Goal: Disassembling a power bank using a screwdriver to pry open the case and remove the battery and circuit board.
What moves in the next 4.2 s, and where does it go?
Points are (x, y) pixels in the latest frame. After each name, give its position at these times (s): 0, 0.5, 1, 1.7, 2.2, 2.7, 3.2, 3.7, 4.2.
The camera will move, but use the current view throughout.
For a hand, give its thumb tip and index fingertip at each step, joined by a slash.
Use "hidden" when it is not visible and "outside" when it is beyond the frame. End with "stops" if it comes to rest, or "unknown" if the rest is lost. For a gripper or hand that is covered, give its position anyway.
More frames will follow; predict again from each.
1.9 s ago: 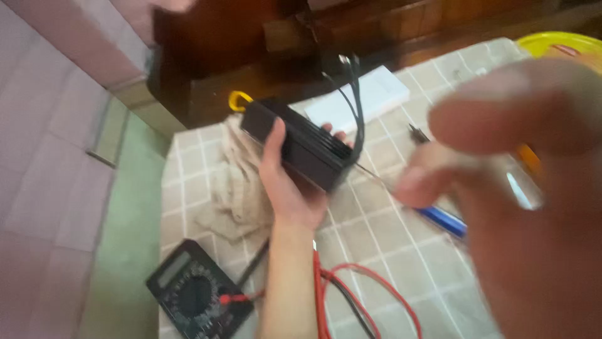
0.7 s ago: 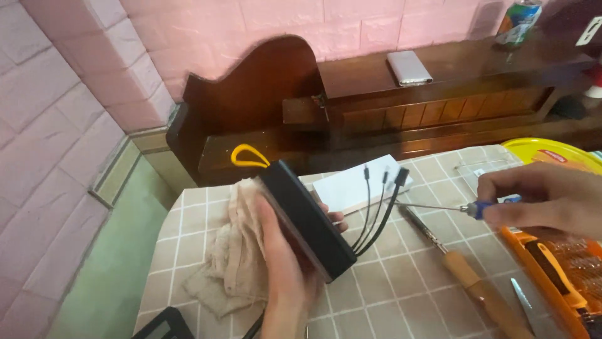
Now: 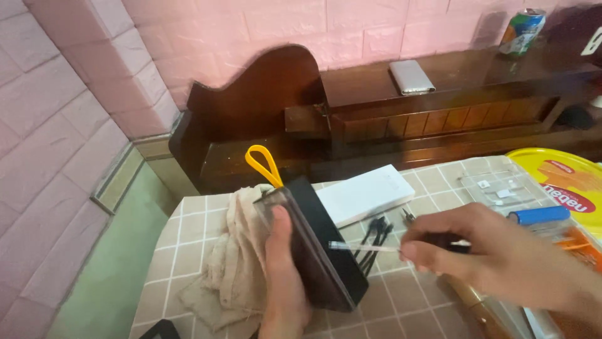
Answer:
black power bank with yellow strap: (313, 245) (324, 255) (324, 276) (328, 277) (339, 280) (338, 283) (337, 285) (332, 272) (331, 271)
blue-handled screwdriver: (428, 249) (421, 244) (430, 271) (446, 278) (452, 274) (467, 280) (477, 274) (452, 299) (481, 333)
left hand: (265, 206)/(314, 202) (278, 203)/(333, 210) (294, 208)/(347, 222) (308, 206)/(365, 245) (317, 213)/(365, 242) (321, 209)/(371, 250) (324, 209)/(373, 248) (302, 203)/(352, 232) (295, 201)/(349, 226)
right hand: (396, 243)/(406, 273) (396, 235)/(387, 238) (396, 246)/(405, 279) (398, 243)/(378, 265) (398, 235)/(376, 259) (403, 247)/(383, 280) (414, 248)/(392, 279) (387, 263)/(370, 296) (405, 315)/outside

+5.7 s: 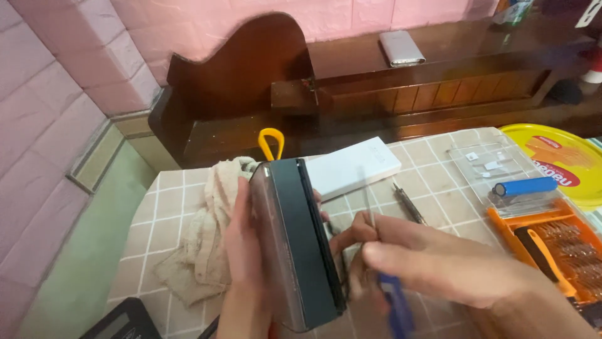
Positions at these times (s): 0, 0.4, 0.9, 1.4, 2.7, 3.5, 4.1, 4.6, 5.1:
black power bank with yellow strap: (294, 245) (316, 244) (325, 206) (326, 215) (313, 226) (332, 249) (330, 246) (336, 249) (340, 253)
blue-handled screwdriver: (384, 264) (387, 267) (397, 217) (406, 229) (470, 211) (496, 241) (456, 205) (414, 239) (425, 242)
black ribbed back cover: (323, 235) (345, 223) (345, 192) (354, 204) (422, 190) (413, 236) (399, 228) stops
silver pouch battery with yellow edges: hidden hidden hidden hidden (313, 231) (338, 255) (329, 250) (336, 252) (340, 260)
left hand: (244, 180)/(309, 184) (259, 180)/(339, 179) (345, 203)/(340, 188) (346, 209)/(343, 195) (294, 190)/(342, 198) (332, 242)/(336, 213) (317, 200)/(353, 219) (315, 189)/(361, 205) (322, 196)/(361, 206)
right hand: (367, 242)/(337, 254) (341, 284)/(320, 243) (343, 239)/(340, 198) (354, 236)/(339, 197) (421, 186)/(444, 199) (413, 213)/(467, 245) (416, 207)/(390, 222) (356, 232)/(339, 202) (356, 235)/(349, 210)

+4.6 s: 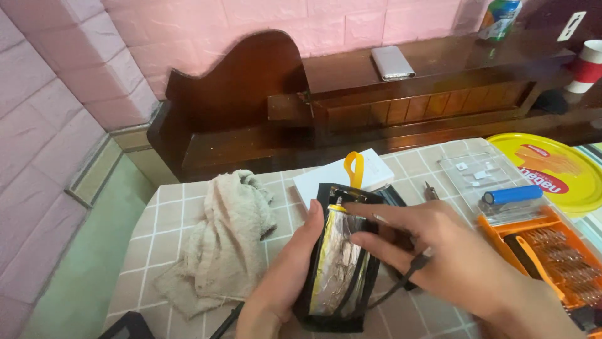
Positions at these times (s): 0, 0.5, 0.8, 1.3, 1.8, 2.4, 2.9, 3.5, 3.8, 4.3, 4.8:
black power bank with yellow strap: (339, 257) (343, 261) (342, 262) (336, 247) (338, 253) (331, 245) (337, 246) (337, 252) (346, 254) (315, 236) (315, 260)
blue-handled screwdriver: (414, 247) (425, 249) (429, 251) (416, 240) (414, 233) (410, 254) (417, 252) (418, 262) (427, 261) (465, 219) (455, 241)
silver pouch battery with yellow edges: (339, 261) (341, 269) (337, 270) (332, 251) (335, 257) (332, 248) (340, 247) (341, 254) (348, 256) (387, 218) (393, 281)
left hand: (317, 200)/(361, 214) (325, 206)/(362, 215) (323, 205)/(358, 216) (312, 194)/(357, 209) (311, 198)/(356, 211) (304, 191)/(354, 203) (311, 193)/(354, 200) (309, 200)/(340, 205) (319, 204)/(334, 223) (280, 192)/(327, 191) (264, 217)/(319, 219)
right hand: (357, 241)/(341, 211) (358, 243)/(351, 219) (364, 255)/(354, 222) (389, 241)/(360, 197) (355, 233)/(358, 210) (342, 296)/(336, 205) (339, 297)/(345, 188) (337, 302)/(343, 207) (341, 296)/(349, 203) (395, 199)/(403, 187) (392, 202)/(391, 216)

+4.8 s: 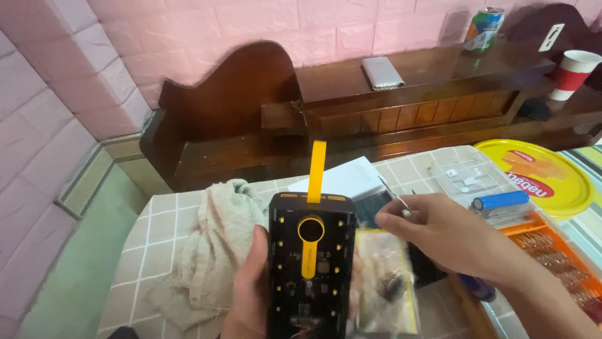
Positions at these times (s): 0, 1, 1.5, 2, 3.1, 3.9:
black power bank with yellow strap: (310, 268) (319, 263) (323, 266) (328, 269) (366, 297) (331, 269)
blue-handled screwdriver: (447, 247) (411, 235) (415, 240) (407, 242) (404, 247) (421, 238)
left hand: (260, 226)/(314, 227) (285, 208)/(332, 215) unknown
right hand: (385, 210)/(385, 223) (359, 217)/(371, 251) (359, 233)/(386, 251) (370, 246)/(361, 243) (358, 276)/(347, 234) (373, 201)/(384, 221)

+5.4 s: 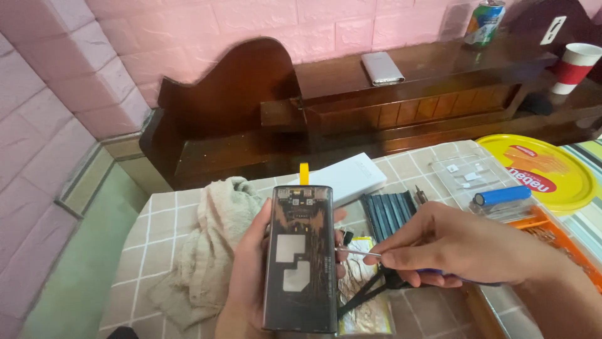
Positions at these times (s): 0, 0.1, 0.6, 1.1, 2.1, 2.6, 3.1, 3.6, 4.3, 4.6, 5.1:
black power bank with yellow strap: (301, 259) (301, 260) (316, 267) (293, 252) (289, 250) (289, 249) (292, 251) (297, 252) (287, 248) (302, 250) (289, 249)
blue-handled screwdriver: (423, 267) (422, 266) (416, 269) (421, 270) (418, 281) (416, 278) (409, 286) (409, 289) (415, 291) (415, 298) (414, 301)
left hand: (271, 199)/(340, 208) (272, 198)/(344, 216) (284, 196)/(353, 227) (267, 197)/(333, 218) (261, 198)/(327, 213) (256, 197)/(324, 211) (265, 198)/(333, 215) (264, 195)/(332, 214) (262, 196)/(322, 210) (265, 194)/(335, 214) (241, 211)/(295, 204)
right hand: (378, 259)/(415, 288) (376, 258)/(412, 288) (366, 269)/(354, 289) (368, 273)/(388, 302) (360, 287)/(356, 310) (353, 283)/(385, 307) (347, 293)/(352, 323) (353, 295)/(351, 324) (357, 300)/(364, 332) (354, 307)/(346, 323) (364, 297)/(378, 338)

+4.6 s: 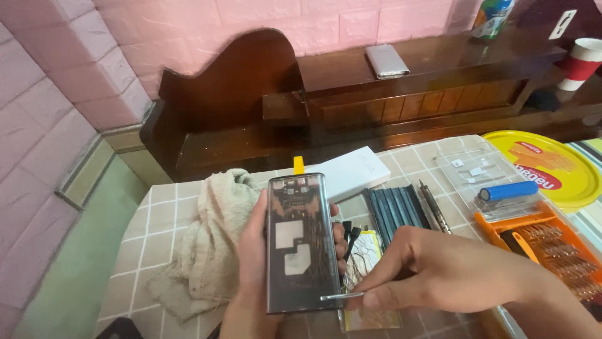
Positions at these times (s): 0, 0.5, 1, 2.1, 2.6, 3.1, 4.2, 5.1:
black power bank with yellow strap: (302, 244) (288, 242) (284, 216) (306, 212) (304, 214) (302, 216) (308, 219) (309, 212)
blue-handled screwdriver: (416, 293) (415, 296) (409, 288) (395, 266) (409, 276) (390, 270) (421, 277) (396, 266)
left hand: (264, 186)/(335, 208) (240, 204)/(295, 197) (272, 214)/(278, 179) (323, 216)/(302, 190) (330, 222)/(295, 191) (330, 218)/(287, 194) (343, 232)/(287, 198) (319, 216)/(290, 198)
right hand: (354, 301)/(345, 318) (364, 292)/(378, 334) (360, 262)/(356, 301) (354, 241)/(356, 262) (361, 236)/(366, 266) (350, 237)/(355, 266) (367, 243)/(381, 273) (345, 234)/(351, 264)

